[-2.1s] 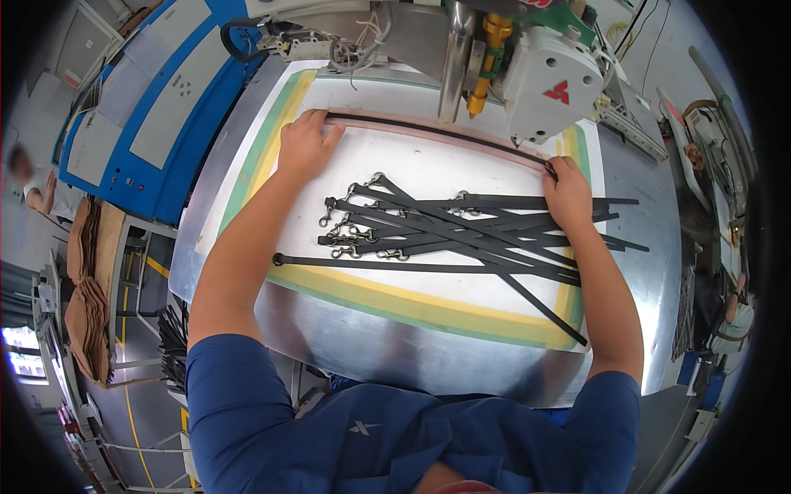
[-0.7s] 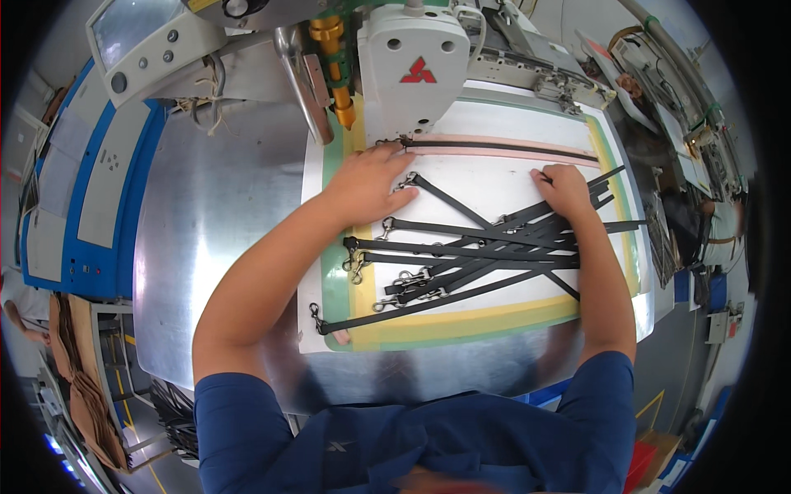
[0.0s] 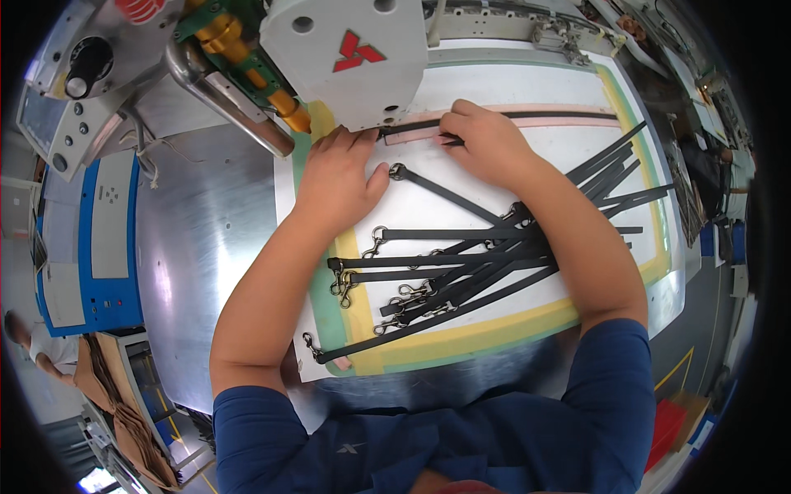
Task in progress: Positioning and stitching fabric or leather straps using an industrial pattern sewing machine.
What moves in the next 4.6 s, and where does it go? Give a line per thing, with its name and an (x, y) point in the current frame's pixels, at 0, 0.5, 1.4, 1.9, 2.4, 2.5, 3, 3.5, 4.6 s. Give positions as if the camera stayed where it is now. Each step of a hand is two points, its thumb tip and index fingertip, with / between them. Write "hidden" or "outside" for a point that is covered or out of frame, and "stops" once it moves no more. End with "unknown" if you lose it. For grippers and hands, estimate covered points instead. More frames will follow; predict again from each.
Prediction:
black strap with metal snap hook: (497, 115) (499, 116) (492, 116) (492, 117) (495, 117) (497, 116) (511, 115) (514, 113) (497, 116)
small black thread snips: (452, 141) (441, 151) (444, 150) (447, 150) (441, 152) (439, 153) (429, 152) (484, 139) (531, 134)
left hand: (379, 165)/(372, 132) (385, 159)/(378, 134) (375, 156)/(377, 131) (375, 157)/(379, 131) (381, 156)/(379, 134) (384, 157)/(380, 136) (392, 155)/(388, 134) (385, 160)/(385, 135) (476, 162)/(442, 130)
right hand: (447, 144)/(448, 135) (442, 152)/(421, 134) (441, 152)/(421, 130) (442, 150)/(422, 131) (443, 156)/(422, 131) (442, 156)/(422, 130) (437, 152)/(420, 136) (499, 140)/(476, 124) (542, 137)/(519, 119)

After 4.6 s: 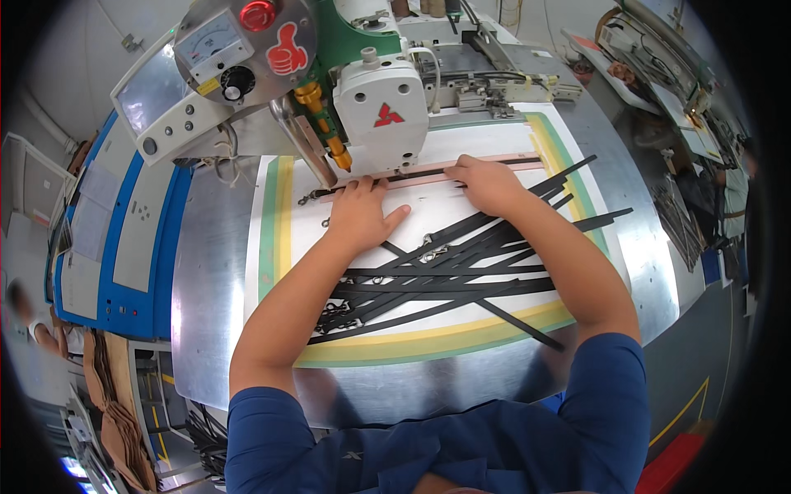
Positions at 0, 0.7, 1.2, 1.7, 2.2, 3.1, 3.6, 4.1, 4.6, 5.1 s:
black strap with metal snap hook: (426, 173) (428, 172) (421, 172) (417, 170) (411, 171) (381, 179) (362, 177) (348, 259) (350, 281) (506, 175)
small black thread snips: (460, 185) (484, 183) (535, 175) (525, 175) (521, 179) (528, 178) (529, 180) (505, 182) (464, 188) (673, 103)
left hand: (405, 211)/(383, 187) (434, 207)/(413, 177) (442, 205)/(419, 176) (474, 200)/(447, 171) (498, 196)/(472, 166) (293, 191)/(275, 186) (239, 179)/(235, 200) (225, 336)/(240, 354) (229, 367)/(244, 381) (318, 285)/(315, 278)
right hand: (469, 187)/(450, 174) (494, 182)/(474, 173) (535, 177)/(519, 164) (529, 177)/(515, 166) (527, 178)/(509, 163) (532, 178)/(517, 167) (528, 181)/(517, 168) (511, 191)/(505, 178) (467, 196)/(460, 186) (656, 102)/(655, 102)

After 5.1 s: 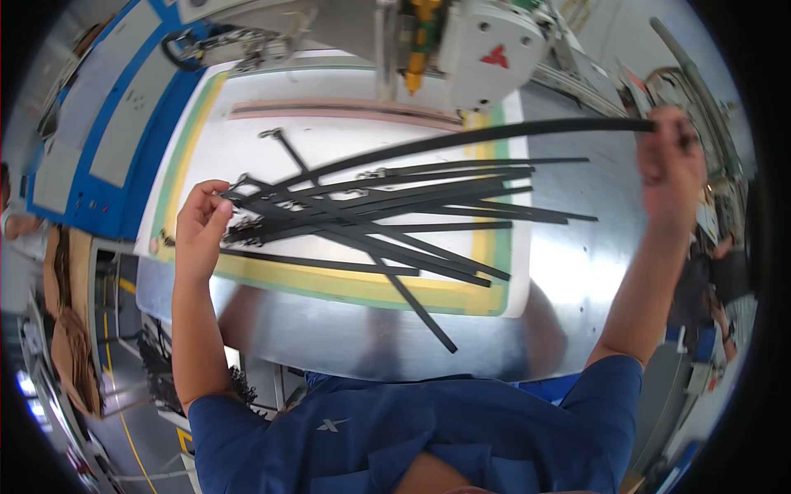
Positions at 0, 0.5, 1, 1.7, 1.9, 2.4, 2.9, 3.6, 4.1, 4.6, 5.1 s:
black strap with metal snap hook: (445, 140) (732, 328) (660, 371) hidden hidden hidden hidden hidden hidden hidden hidden
black strap with metal snap hook: (476, 164) (476, 164) (476, 164) (474, 171) (473, 169) (378, 162) (338, 135) (316, 113) (335, 103) stops
small black thread snips: (684, 140) hidden hidden hidden hidden (514, 212) (344, 143) (316, 120) (326, 116) (321, 122) (316, 121)
left hand: (227, 201)/(229, 194) (246, 192)/(245, 183) (249, 190)/(249, 181) (391, 173)/(388, 155) (390, 173)/(386, 159) (329, 160)/(321, 147) (283, 152)/(277, 148) (285, 134)/(288, 106) (284, 123)/(293, 110) stops

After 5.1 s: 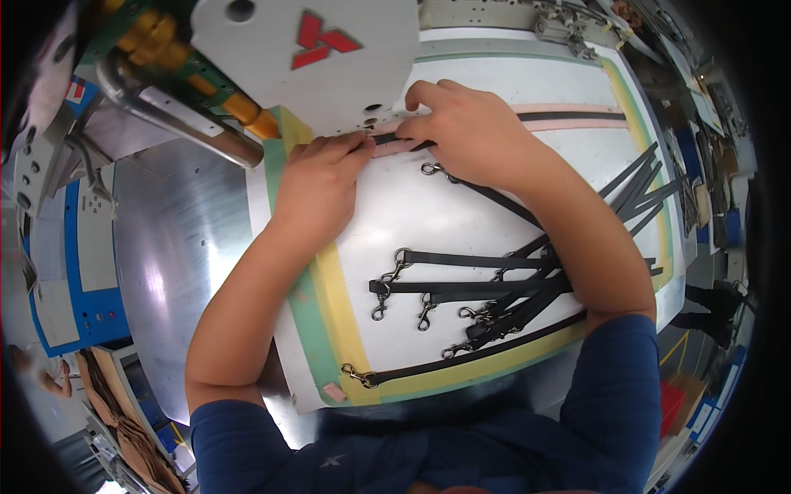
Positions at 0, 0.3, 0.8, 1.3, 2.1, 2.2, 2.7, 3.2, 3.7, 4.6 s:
small black thread snips: (423, 146) (410, 107) (550, 79) (525, 92) (478, 119) (471, 123) (432, 163) (427, 162) stops
left hand: (348, 166)/(368, 145) (359, 164)/(377, 143) (353, 164)/(371, 143) (348, 165)/(365, 144) (398, 189)/(381, 136) (398, 189)/(378, 133) (385, 189)/(376, 155) (381, 192)/(374, 150) (382, 190)/(369, 144) (389, 190)/(374, 142)
right hand: (431, 137)/(402, 133) (392, 133)/(409, 113) (544, 114)/(563, 97) (621, 120)/(637, 110) (527, 108)/(521, 103) (470, 128)/(463, 119) (443, 160)/(419, 144) (439, 155)/(417, 140) (440, 151)/(419, 142) (437, 157)/(421, 144)

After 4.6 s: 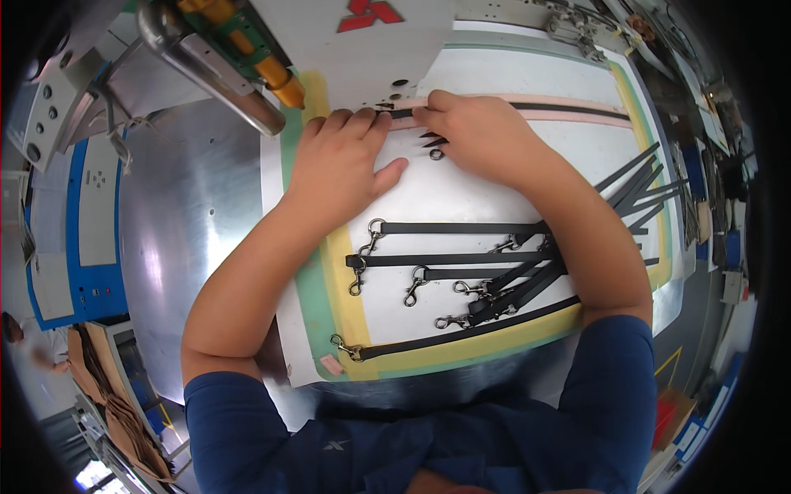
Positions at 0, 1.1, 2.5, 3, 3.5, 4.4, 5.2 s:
black strap with metal snap hook: (509, 105) (514, 107) (496, 102) (490, 101) (474, 102) (485, 100) (496, 100)
small black thread snips: (433, 140) (462, 129) (527, 121) (524, 122) (583, 121) (592, 121) (583, 127)
left hand: (395, 164)/(384, 117) (402, 156)/(395, 118) (477, 158)/(438, 115) (513, 160)/(470, 111) (523, 152)/(482, 108) (548, 150)/(505, 111) (584, 153)/(551, 109)
right hand: (444, 136)/(430, 123) (471, 131)/(447, 112) (541, 120)/(516, 104) (542, 124)/(517, 107) (593, 120)/(571, 107) (602, 122)/(584, 109) (593, 128)/(575, 109)

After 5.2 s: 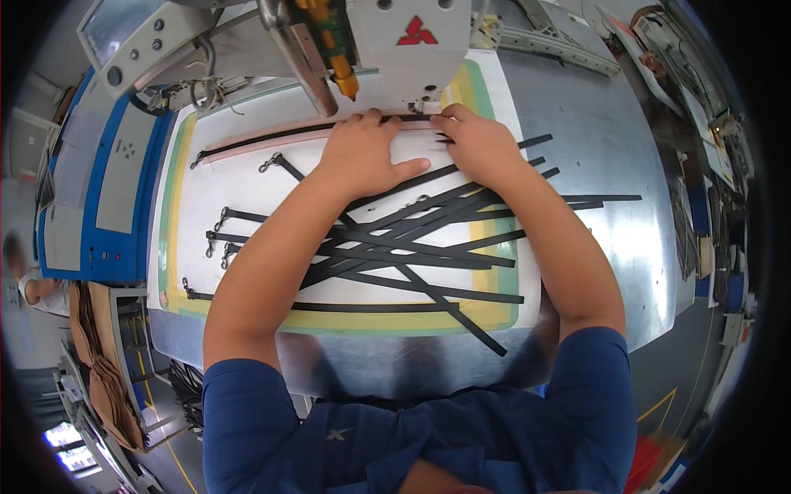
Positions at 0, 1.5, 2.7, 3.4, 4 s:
black strap with metal snap hook: (319, 126) (307, 128) (297, 129) (307, 129) (314, 126)
bunch of black straps with snap hooks: (377, 245) (377, 245) (377, 245) (377, 245) (352, 218)
small black thread snips: (445, 140) (465, 137) (432, 108) hidden hidden
left hand: (421, 165)/(395, 125) (221, 174)/(215, 152) (221, 173)/(214, 152) (228, 174)/(221, 152) (245, 169)/(246, 147)
right hand: (458, 140)/(436, 122) (463, 137)/(450, 118) (432, 120)/(436, 107) (372, 253)/(369, 175) (361, 243)/(349, 203)

